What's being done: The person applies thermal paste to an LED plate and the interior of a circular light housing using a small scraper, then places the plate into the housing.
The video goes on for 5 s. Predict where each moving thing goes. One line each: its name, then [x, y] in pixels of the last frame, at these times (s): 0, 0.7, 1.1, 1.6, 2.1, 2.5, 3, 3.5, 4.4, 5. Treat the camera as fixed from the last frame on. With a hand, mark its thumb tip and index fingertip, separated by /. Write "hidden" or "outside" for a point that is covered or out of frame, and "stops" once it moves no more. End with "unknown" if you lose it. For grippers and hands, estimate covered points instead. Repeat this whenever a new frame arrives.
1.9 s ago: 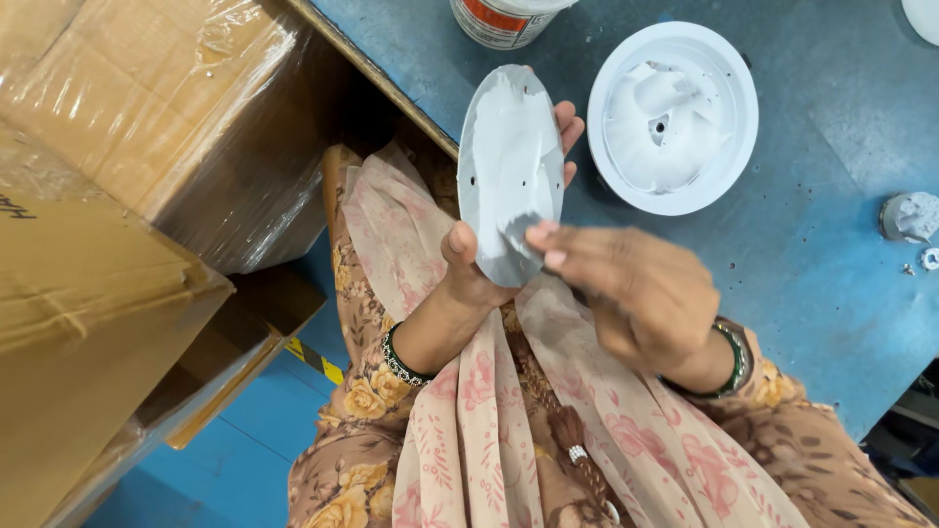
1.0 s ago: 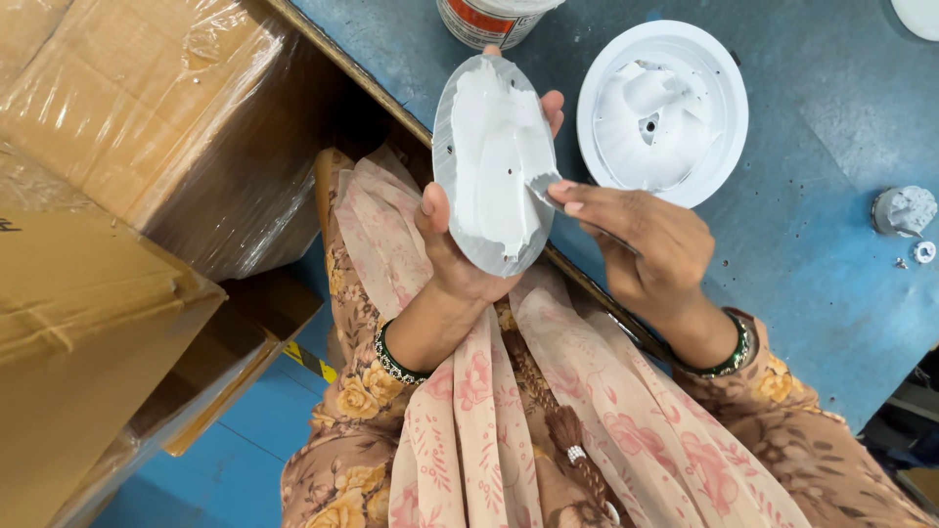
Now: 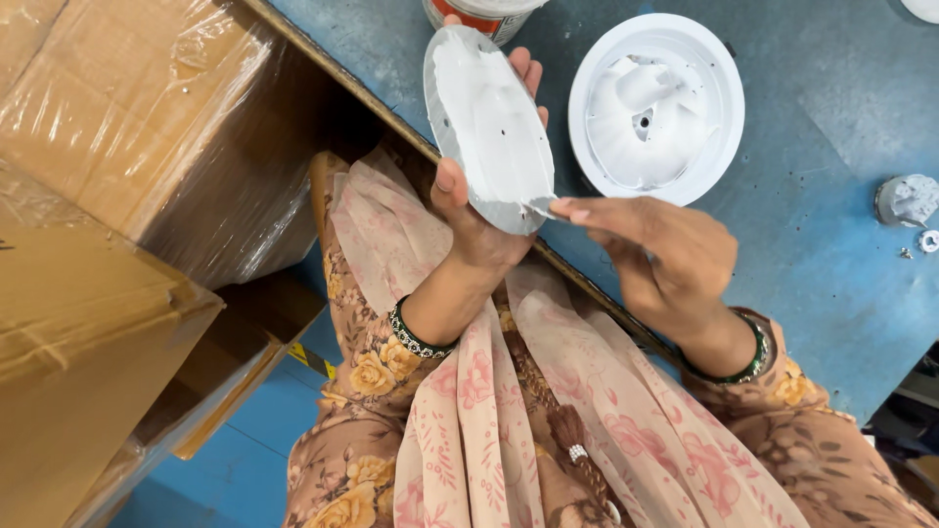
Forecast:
round LED plate: [489, 129] [559, 172] [551, 173] [534, 154] [513, 154] [559, 182] [545, 135] [665, 123] stops
small metal scraper: [550, 210] [640, 136] [577, 172] [544, 226] [557, 281] [603, 158] [619, 277] [858, 219] [808, 215] [832, 221]
left hand: [442, 171]/[486, 70] [548, 283]/[541, 83] [535, 265]/[540, 82] [484, 210]/[536, 86] [439, 170]/[518, 92] [511, 221]/[571, 116] [500, 146]/[569, 78] [696, 201]/[767, 43] outside unknown
right hand: [603, 215]/[582, 207] [637, 125]/[644, 110] [616, 181]/[610, 167] [594, 240]/[581, 234] [616, 290]/[600, 291] [664, 161]/[655, 150] [691, 285]/[685, 281] [886, 233]/[878, 224] [844, 221]/[835, 214] [865, 229]/[864, 211]

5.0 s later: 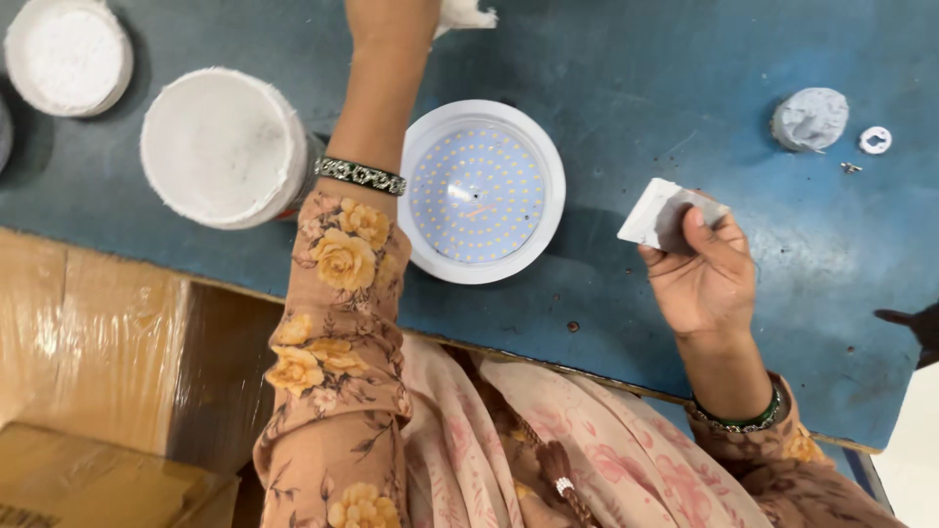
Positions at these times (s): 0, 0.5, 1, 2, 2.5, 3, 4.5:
round LED plate: [477, 194] [497, 182] [493, 252] hidden hidden hidden outside
white circular light housing: [477, 192] [483, 188] [491, 242] hidden hidden hidden outside
small metal scraper: [668, 217] [682, 214] [701, 160] [567, 131] [597, 167] [516, 174] [661, 199]
right hand: [700, 213]/[691, 196] [710, 208]/[702, 201] [721, 161]/[716, 157] [578, 125]/[576, 118] [601, 156]/[601, 149] [533, 163]/[524, 152] [685, 193]/[680, 180]

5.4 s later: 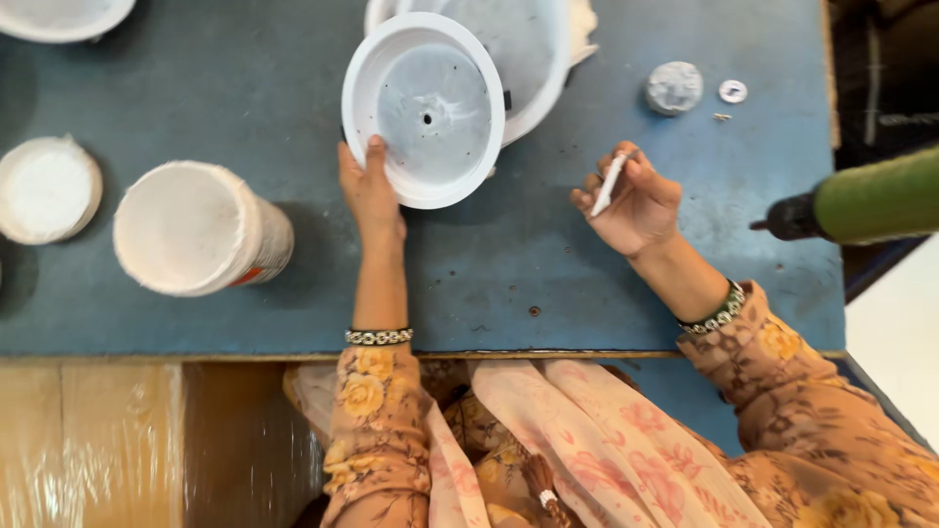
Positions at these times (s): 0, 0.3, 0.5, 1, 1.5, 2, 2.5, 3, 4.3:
small metal scraper: [610, 183] [636, 169] [596, 170] [435, 212] [436, 258] [431, 200] [242, 145] [269, 205] [352, 225]
white thermal paste tub with orange label: [200, 229] [200, 229] [200, 229] [200, 229] [200, 229] [200, 229] [232, 194] [266, 226] [265, 225]
white circular light housing: [423, 110] [410, 209] [422, 231] [413, 255] [410, 261] [407, 277] [397, 293] stops
stack of white light housings: [511, 59] [469, 65] stops
left hand: [376, 134]/[375, 134] [367, 218]/[353, 199] [399, 234]/[379, 222] [405, 242]/[385, 245] [401, 242]/[386, 248] [399, 244]/[370, 234] [320, 212]/[169, 196] [349, 221]/[215, 224] [330, 223]/[214, 234]
right hand: [634, 169]/[625, 160] [659, 154]/[649, 150] [617, 155]/[601, 153] [470, 227]/[433, 226] [452, 279]/[432, 275] [443, 203]/[436, 191] [261, 130]/[229, 131] [306, 198]/[273, 203] [355, 216]/[342, 210]

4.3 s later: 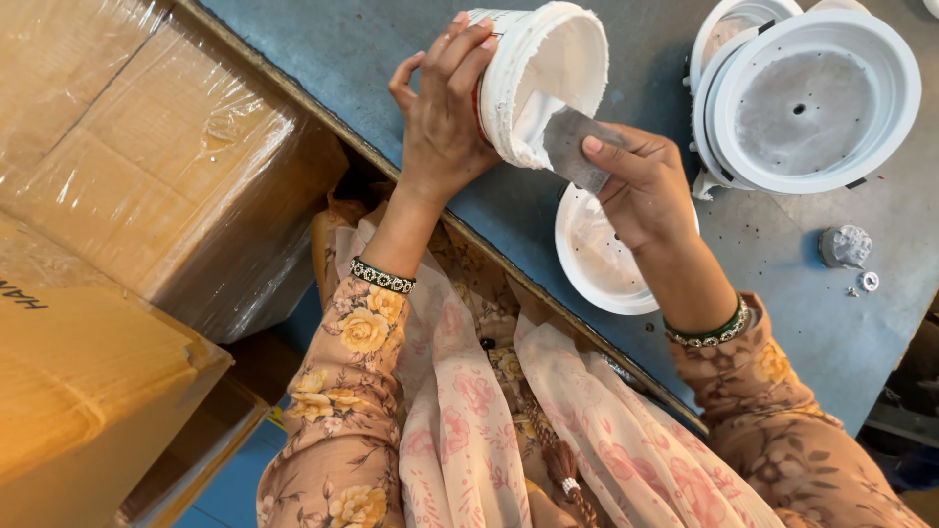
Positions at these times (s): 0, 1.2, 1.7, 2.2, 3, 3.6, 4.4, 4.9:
small metal scraper: [577, 147] [662, 234] [605, 248] [667, 217] [647, 248] [589, 303] [625, 267] [636, 193]
white thermal paste tub with orange label: [536, 84] [507, 119] stops
white circular light housing: [616, 242] [631, 236] [631, 240] [632, 240] [629, 225] [625, 236] stops
left hand: [539, 128]/[487, 49] [575, 202]/[555, 181] [571, 204]/[562, 194] [587, 205]/[568, 205] [563, 203]/[554, 202] [560, 201]/[550, 201] [561, 202]/[552, 200] [573, 204]/[563, 189]
right hand: [596, 143]/[576, 128] [674, 250]/[676, 231] [624, 282]/[611, 262] [674, 238]/[668, 215] [670, 271]/[648, 263] [611, 316]/[597, 297] [654, 285]/[632, 281] [647, 199]/[642, 185]

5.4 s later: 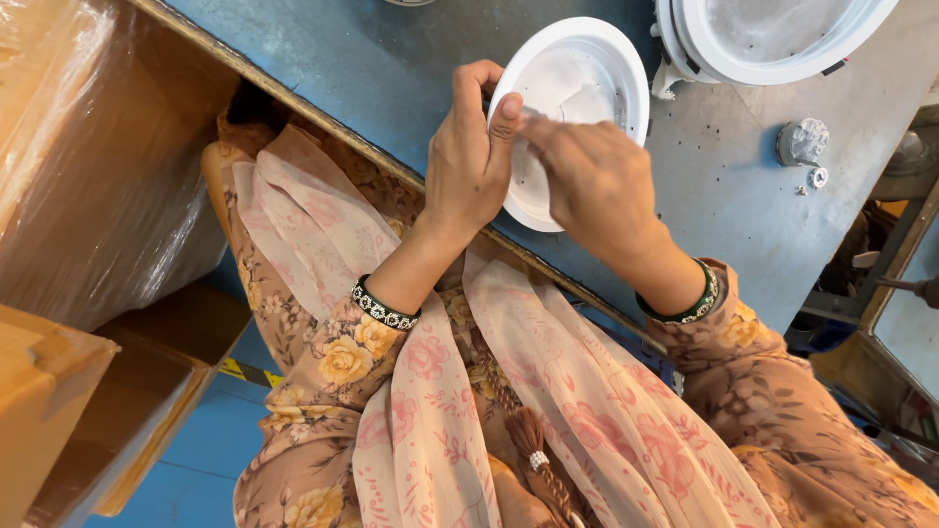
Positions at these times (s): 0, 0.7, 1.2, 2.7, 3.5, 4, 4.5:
small metal scraper: [528, 120] [597, 178] [546, 127] [655, 129] [600, 123] [590, 184] [654, 143]
white circular light housing: [568, 123] [555, 128] [559, 124] [548, 143] [554, 152] [559, 157] [562, 153]
left hand: [511, 99]/[500, 78] [506, 97]/[499, 79] [509, 98]/[499, 80] [517, 102]/[493, 78] [520, 94]/[518, 74] stops
right hand: [537, 151]/[525, 131] [642, 201]/[604, 196] [561, 140]/[546, 127] [653, 134]/[653, 121] [618, 138]/[612, 131] [611, 199]/[608, 190] [647, 143]/[645, 123]

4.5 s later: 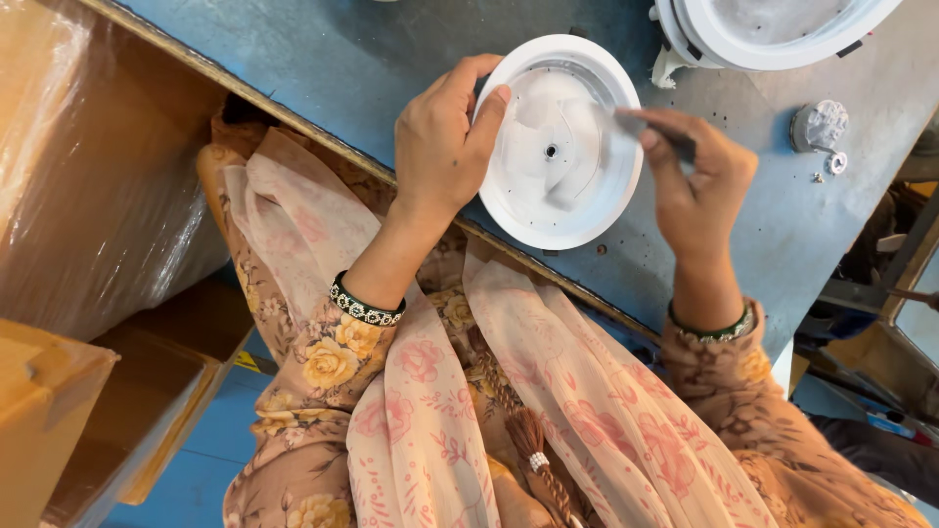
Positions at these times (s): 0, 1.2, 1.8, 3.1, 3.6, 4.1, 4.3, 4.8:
small metal scraper: [648, 132] [579, 194] [580, 146] [669, 112] [705, 98] [693, 95] [673, 84] [648, 83]
right hand: [641, 132]/[638, 111] [609, 211]/[601, 197] [597, 158]/[585, 149] [694, 119]/[681, 109] [718, 74]/[707, 60] [711, 98]/[700, 83] [693, 96]/[682, 83] [672, 85]/[664, 71]

